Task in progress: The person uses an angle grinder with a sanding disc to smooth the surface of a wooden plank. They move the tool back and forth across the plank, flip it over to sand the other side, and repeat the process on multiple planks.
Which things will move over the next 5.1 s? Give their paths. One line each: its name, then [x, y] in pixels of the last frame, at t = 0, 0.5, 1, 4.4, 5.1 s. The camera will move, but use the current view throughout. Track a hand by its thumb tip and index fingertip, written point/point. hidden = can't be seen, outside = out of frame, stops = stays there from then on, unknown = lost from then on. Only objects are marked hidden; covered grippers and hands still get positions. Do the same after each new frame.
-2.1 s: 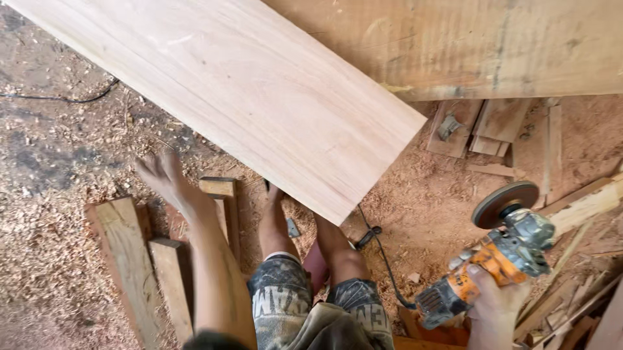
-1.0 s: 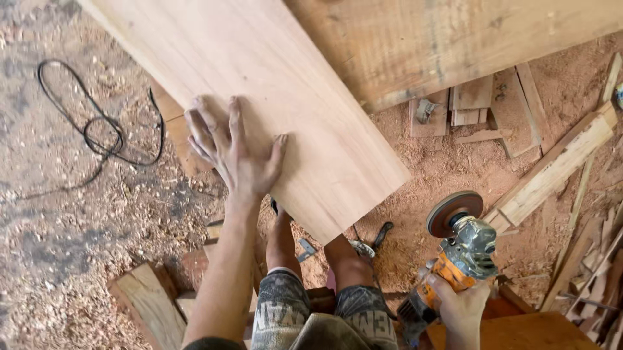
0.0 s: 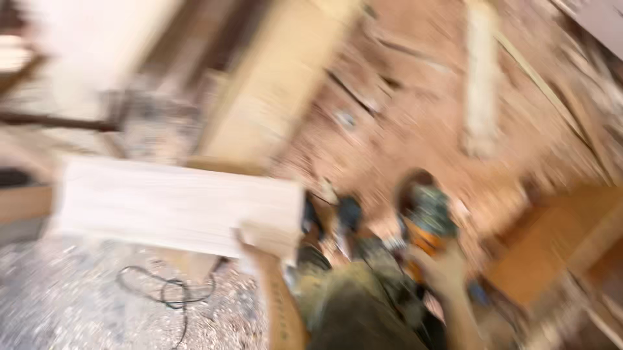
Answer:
orange angle grinder with sanding disc: [426, 233] [431, 194] [470, 147] [355, 129] [370, 130]
wide pale wooden plank: [177, 206] [114, 153] [226, 44] hidden hidden
left hand: [233, 227]/[238, 242] [240, 195]/[242, 201] [258, 73]/[246, 92] unknown
right hand: [409, 252]/[421, 230] [417, 209]/[420, 195] [459, 162]/[458, 149] [349, 145]/[354, 130] [361, 146]/[370, 129]

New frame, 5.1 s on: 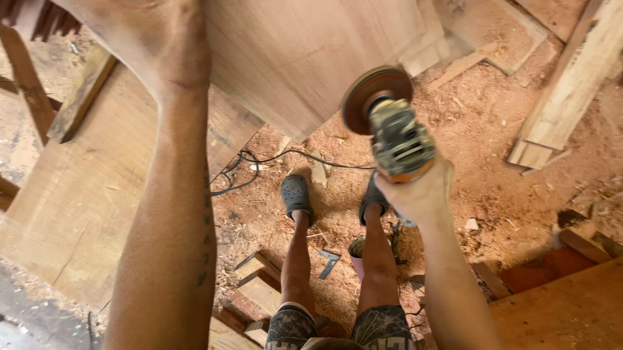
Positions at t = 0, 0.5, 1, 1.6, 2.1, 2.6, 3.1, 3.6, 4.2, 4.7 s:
orange angle grinder with sanding disc: [399, 144] [402, 160] [330, 182] [423, 105] [371, 142] [338, 170] [438, 97] [338, 166] [356, 148] [403, 126]
wide pale wooden plank: hidden [264, 29] [248, 10] outside outside [229, 3] outside [224, 15] outside [215, 7]
right hand: [376, 168]/[398, 141] [377, 184]/[392, 163] [327, 200]/[345, 170] [393, 133]/[400, 114] [352, 173]/[377, 143] [338, 193]/[363, 160] [404, 132]/[418, 109] [337, 192]/[363, 156] [349, 177]/[373, 145] [383, 157]/[397, 136]

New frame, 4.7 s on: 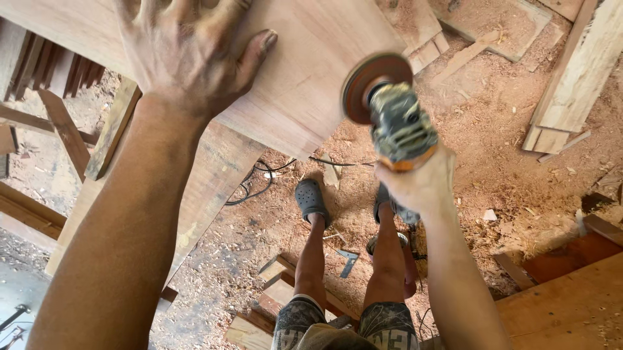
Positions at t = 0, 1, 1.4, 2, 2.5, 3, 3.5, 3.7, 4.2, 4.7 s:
orange angle grinder with sanding disc: [401, 131] [400, 123] [365, 153] [376, 138] [462, 96] [502, 246] [511, 255] [501, 253] [480, 255] [503, 255]
wide pale wooden plank: [214, 49] [206, 42] [207, 42] [211, 37] [215, 30] [180, 12] [110, 83] [175, 153] [184, 163] [164, 165]
left hand: [256, 39]/outside [263, 40]/outside [259, 41]/outside [265, 42]/outside [262, 35]/outside outside [65, 161]/[118, 195] [113, 178]/[103, 210] [128, 133]/[78, 125] [207, 164]/[150, 202]
right hand: [384, 162]/[396, 141] [378, 155]/[386, 133] [354, 181]/[371, 156] [365, 171]/[387, 140] [434, 120]/[442, 96] [484, 246]/[496, 232] [495, 259]/[505, 244] [483, 259]/[493, 240] [463, 265]/[472, 246] [484, 268]/[490, 255]

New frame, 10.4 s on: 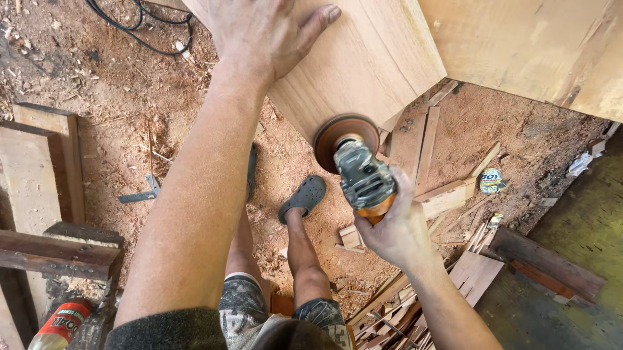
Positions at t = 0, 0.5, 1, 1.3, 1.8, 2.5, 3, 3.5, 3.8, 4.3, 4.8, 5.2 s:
orange angle grinder with sanding disc: [365, 180] [443, 142] [358, 180] [398, 168] [481, 177] [399, 271] [397, 279] [398, 281] [397, 271] [401, 262] [411, 237] [408, 254]
wide pale wooden plank: hidden [313, 40] [318, 41] [316, 42] [295, 21] outside outside outside [292, 3] [288, 8] [285, 13] [285, 14]
right hand: [361, 211]/[399, 165] [420, 170]/[477, 127] [358, 207]/[396, 161] [393, 195]/[433, 152] [450, 198]/[517, 174] [381, 274]/[413, 267] [380, 283]/[401, 269] [384, 286]/[411, 276] [379, 281]/[404, 267] [376, 277]/[423, 254] [383, 252]/[438, 227] [382, 270]/[421, 250]

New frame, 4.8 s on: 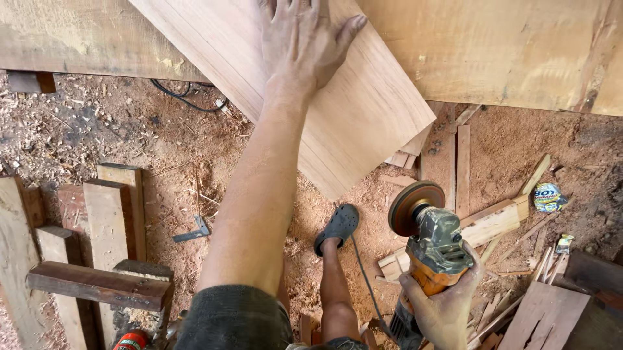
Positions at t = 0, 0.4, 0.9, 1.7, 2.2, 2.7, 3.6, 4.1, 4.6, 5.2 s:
orange angle grinder with sanding disc: [433, 258] [436, 278] [427, 263] [401, 190] [463, 144] [365, 208] [375, 196] [437, 164] [389, 183] [485, 138]
wide pale wooden plank: [287, 68] [285, 70] [317, 73] [312, 69] [303, 70] [314, 73] [314, 70] [313, 73] [317, 78] [311, 74]
left hand: [356, 16]/outside [291, 85]/[206, 60] [312, 49]/[248, 6] [328, 48]/[291, 3] [331, 46]/outside [335, 41]/[299, 1] [335, 44]/[299, 4] [336, 45]/[300, 8] [336, 45]/[298, 6] [333, 43]/[297, 2]
right hand: [406, 275]/[460, 246] [410, 295]/[451, 273] [402, 285]/[455, 251] [397, 225]/[433, 177] [434, 172]/[497, 125] [375, 241]/[402, 188] [372, 231]/[410, 181] [419, 194]/[468, 149] [384, 219]/[420, 171] [457, 159]/[523, 119]

